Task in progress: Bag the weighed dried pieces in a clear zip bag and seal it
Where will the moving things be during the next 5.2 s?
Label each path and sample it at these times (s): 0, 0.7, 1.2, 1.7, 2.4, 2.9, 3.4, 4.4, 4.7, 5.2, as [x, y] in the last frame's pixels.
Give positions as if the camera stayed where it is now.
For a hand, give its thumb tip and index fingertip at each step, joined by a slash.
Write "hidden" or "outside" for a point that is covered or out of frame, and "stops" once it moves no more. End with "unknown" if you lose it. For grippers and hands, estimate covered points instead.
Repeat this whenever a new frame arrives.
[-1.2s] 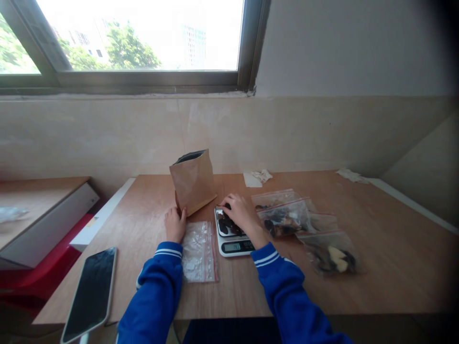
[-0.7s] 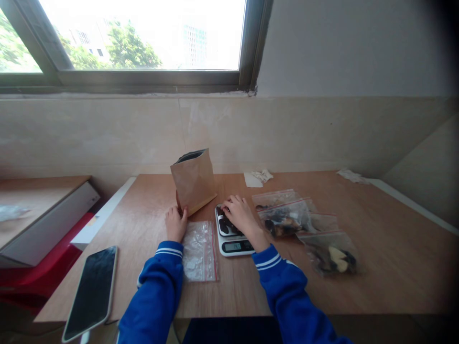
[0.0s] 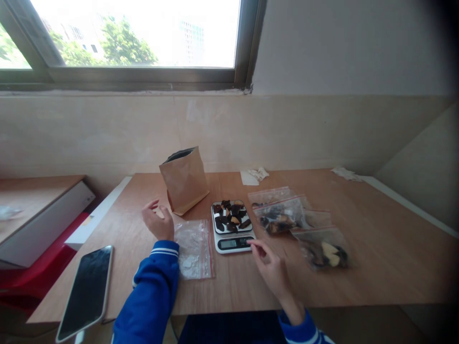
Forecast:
clear zip bag: [194, 248] [190, 245] [193, 235] [205, 222] [207, 224] [197, 224] [199, 226] [207, 233] [197, 230] [197, 230]
handful of dark dried pieces: [237, 223] [237, 223] [237, 223] [237, 223] [237, 223] [237, 223] [238, 219] [224, 197] [208, 207] [198, 238]
left hand: [162, 207]/[158, 201] [205, 248]/[206, 243] [197, 240]/[197, 233] [215, 246]/[211, 225] [187, 222]/[187, 225] [178, 225]/[181, 227] [181, 226]/[183, 227] [195, 231]/[197, 230] [184, 229]/[188, 225] [180, 226]/[184, 226]
right hand: [254, 248]/[248, 244] [259, 263]/[252, 259] [234, 264]/[226, 257] [219, 233]/[208, 231] [246, 213]/[238, 207] [231, 226]/[242, 208] [241, 221]/[240, 212] [223, 198]/[220, 193] [206, 211]/[202, 202] [213, 216]/[211, 203]

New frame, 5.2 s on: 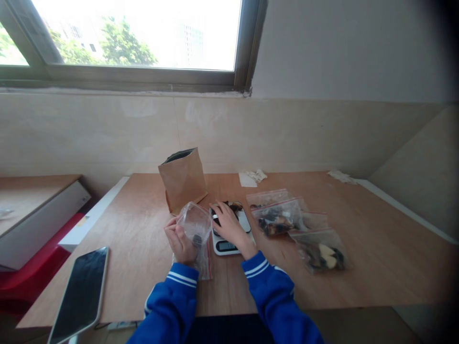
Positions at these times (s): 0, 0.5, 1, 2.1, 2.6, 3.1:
handful of dark dried pieces: [217, 217] [216, 217] [213, 200] [198, 237] hidden hidden
handful of dark and tan dried pieces: [235, 207] [235, 207] [235, 207] [230, 212] [215, 202] [199, 213]
right hand: [212, 217]/[210, 205] [210, 218]/[212, 215] [208, 197]/[206, 199] [227, 209]/[227, 210] [210, 197]/[209, 199] [193, 209]/[192, 210]

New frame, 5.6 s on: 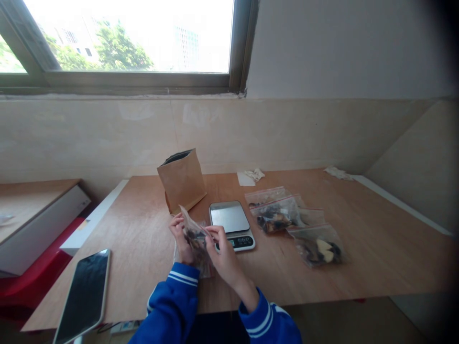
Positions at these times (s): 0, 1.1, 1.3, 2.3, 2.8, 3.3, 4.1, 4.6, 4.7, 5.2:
clear zip bag: [195, 235] [221, 239] [224, 240] [236, 249] stops
right hand: [207, 239]/[205, 231] [244, 221]/[237, 226] [247, 225]/[242, 236] [263, 236]/[252, 232] [264, 237]/[256, 237] stops

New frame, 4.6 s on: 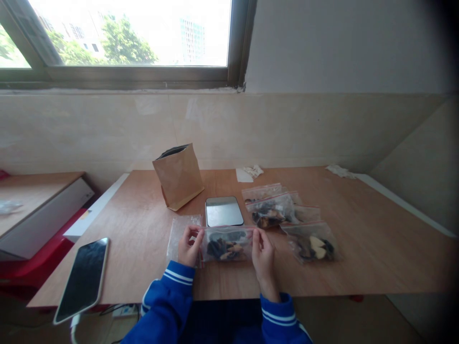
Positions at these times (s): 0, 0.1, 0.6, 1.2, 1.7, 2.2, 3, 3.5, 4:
left hand: [203, 231]/[201, 232] [203, 231]/[201, 233] [206, 232]/[204, 230] [204, 232]/[204, 232] [206, 233]/[204, 234] [209, 234]/[208, 235] [209, 235]/[207, 236] [213, 238]/[211, 238] [213, 239]/[212, 240]
right hand: [256, 233]/[249, 232] [255, 233]/[250, 233] [256, 233]/[250, 233] [252, 235]/[250, 233] [252, 235]/[251, 233] [248, 234]/[245, 231] [246, 235]/[243, 233] [242, 238]/[241, 234] [240, 239]/[239, 239]

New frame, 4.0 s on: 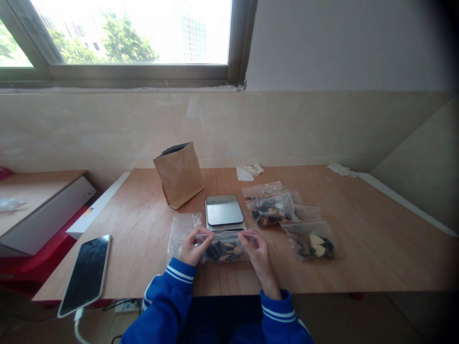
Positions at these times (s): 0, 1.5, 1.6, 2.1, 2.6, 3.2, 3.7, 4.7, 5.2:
clear zip bag: [225, 247] [221, 250] [221, 250] [222, 250] [222, 250] [220, 252] stops
left hand: [213, 236]/[212, 237] [214, 238]/[213, 239] [213, 238]/[212, 239] [213, 238]/[213, 238] [216, 241]/[216, 239] [216, 242]/[216, 242] [216, 242]/[215, 242] [218, 244]/[217, 245] [214, 241]/[214, 242]
right hand: [240, 237]/[239, 236] [235, 239]/[232, 238] [233, 239]/[232, 239] [234, 240]/[234, 243] [233, 239]/[233, 241] [228, 243]/[227, 244] [228, 241]/[230, 246] [222, 244]/[221, 245] [227, 240]/[221, 240]

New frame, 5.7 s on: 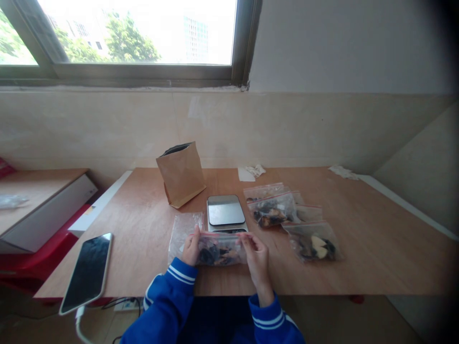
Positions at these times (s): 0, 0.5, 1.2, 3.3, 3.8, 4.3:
brown paper pouch with red label: [181, 175] [181, 175] [181, 175] [205, 214] stops
clear zip bag: [222, 249] [225, 251] [277, 229] stops
left hand: [198, 225]/[216, 238] [193, 227]/[215, 240] [181, 212]/[162, 203] [181, 205]/[179, 194] stops
right hand: [242, 235]/[236, 236] [259, 231]/[249, 239] [278, 224]/[282, 210] unknown

